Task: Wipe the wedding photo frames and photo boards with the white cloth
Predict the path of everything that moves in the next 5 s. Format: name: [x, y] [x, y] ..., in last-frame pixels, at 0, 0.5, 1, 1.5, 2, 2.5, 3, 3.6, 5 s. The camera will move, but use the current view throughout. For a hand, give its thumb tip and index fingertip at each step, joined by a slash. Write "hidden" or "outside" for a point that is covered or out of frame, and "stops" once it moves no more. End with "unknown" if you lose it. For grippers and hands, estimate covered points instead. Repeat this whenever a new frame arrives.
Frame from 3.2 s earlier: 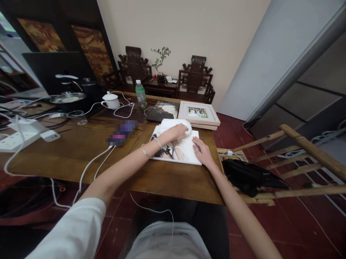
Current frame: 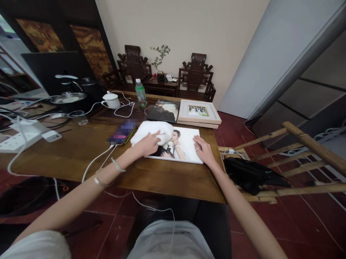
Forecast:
white cloth: [152, 133] [156, 140] [153, 138] [155, 147] [160, 130] [157, 151] [160, 127] [159, 158] [171, 147]
left hand: [155, 144]/[158, 147] [161, 149]/[163, 152] [160, 149]/[162, 151] [163, 159]/[165, 162] [161, 144]/[167, 145] [158, 168]/[166, 170] [166, 136]/[172, 137] [163, 177]/[171, 176] [179, 161]/[184, 161]

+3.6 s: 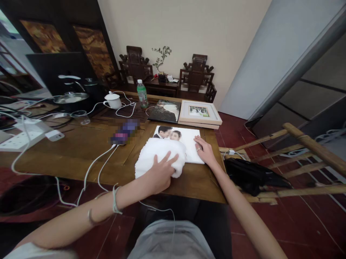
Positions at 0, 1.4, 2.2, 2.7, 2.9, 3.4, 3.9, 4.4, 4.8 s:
white cloth: [161, 158] [173, 147] [174, 152] [174, 140] [177, 135] [176, 158] [179, 131] [173, 130] [151, 136]
left hand: [164, 176]/[172, 176] [180, 161]/[185, 161] [183, 169]/[186, 167] [183, 152]/[188, 149] [187, 146]/[191, 144] [186, 176]/[191, 173] [189, 135]/[190, 136] [181, 135]/[181, 137] [157, 145]/[160, 145]

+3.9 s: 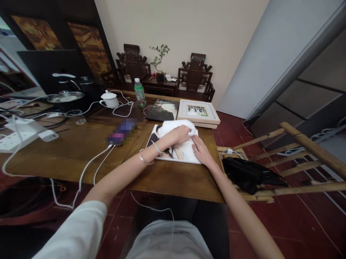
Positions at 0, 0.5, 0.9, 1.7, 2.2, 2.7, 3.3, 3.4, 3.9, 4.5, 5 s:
white cloth: [177, 130] [171, 129] [148, 135] [152, 125] [146, 154] [152, 131] [151, 129] [150, 136] [156, 145] [160, 135] [161, 149]
left hand: [187, 134]/[188, 136] [179, 134]/[179, 136] [155, 144]/[158, 145] [157, 132]/[160, 133] [147, 173]/[153, 175] [157, 138]/[159, 140] [157, 137]/[160, 137] [156, 147]/[160, 147] [162, 158]/[167, 159] [166, 145]/[169, 145] [166, 162]/[172, 164]

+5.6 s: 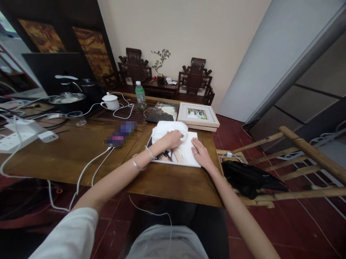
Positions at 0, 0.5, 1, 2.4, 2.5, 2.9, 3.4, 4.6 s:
white cloth: [170, 132] [167, 158] [174, 132] [175, 157] [170, 164] [170, 136] [174, 130] [156, 135]
left hand: [178, 140]/[180, 141] [174, 173]/[180, 174] [181, 140]/[185, 140] [180, 178]/[187, 176] [175, 183]/[183, 181] [181, 141]/[182, 143] [184, 135]/[184, 137] [161, 145]/[164, 147]
right hand: [192, 148]/[189, 139] [193, 148]/[189, 139] [192, 148]/[189, 139] [197, 142]/[193, 136] [194, 144]/[191, 138] [192, 148]/[188, 141] stops

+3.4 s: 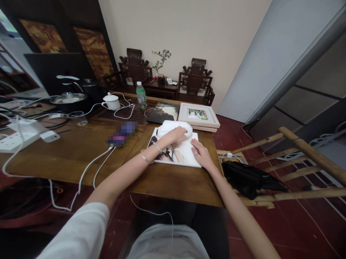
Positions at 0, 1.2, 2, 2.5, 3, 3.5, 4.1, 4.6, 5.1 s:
white cloth: [175, 131] [157, 135] [154, 160] [160, 128] [157, 160] [174, 132] [167, 162] [186, 132] [165, 131]
left hand: [184, 136]/[184, 138] [162, 145]/[165, 147] [157, 178]/[166, 178] [166, 137]/[169, 138] [160, 179]/[171, 178] [182, 140]/[184, 141] [180, 177]/[182, 174] [199, 134]/[195, 136] [171, 138]/[173, 140]

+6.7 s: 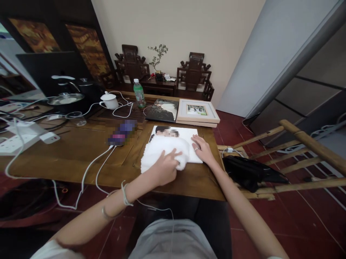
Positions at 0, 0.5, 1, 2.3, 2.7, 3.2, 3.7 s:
white cloth: [165, 153] [155, 127] [150, 157] [170, 134] [171, 134] [170, 146] [188, 130]
left hand: [173, 167]/[177, 169] [162, 134]/[165, 135] [153, 174]/[160, 176] [180, 143]/[181, 143] [180, 144]/[183, 143] [179, 160]/[183, 159] [195, 133]/[194, 135]

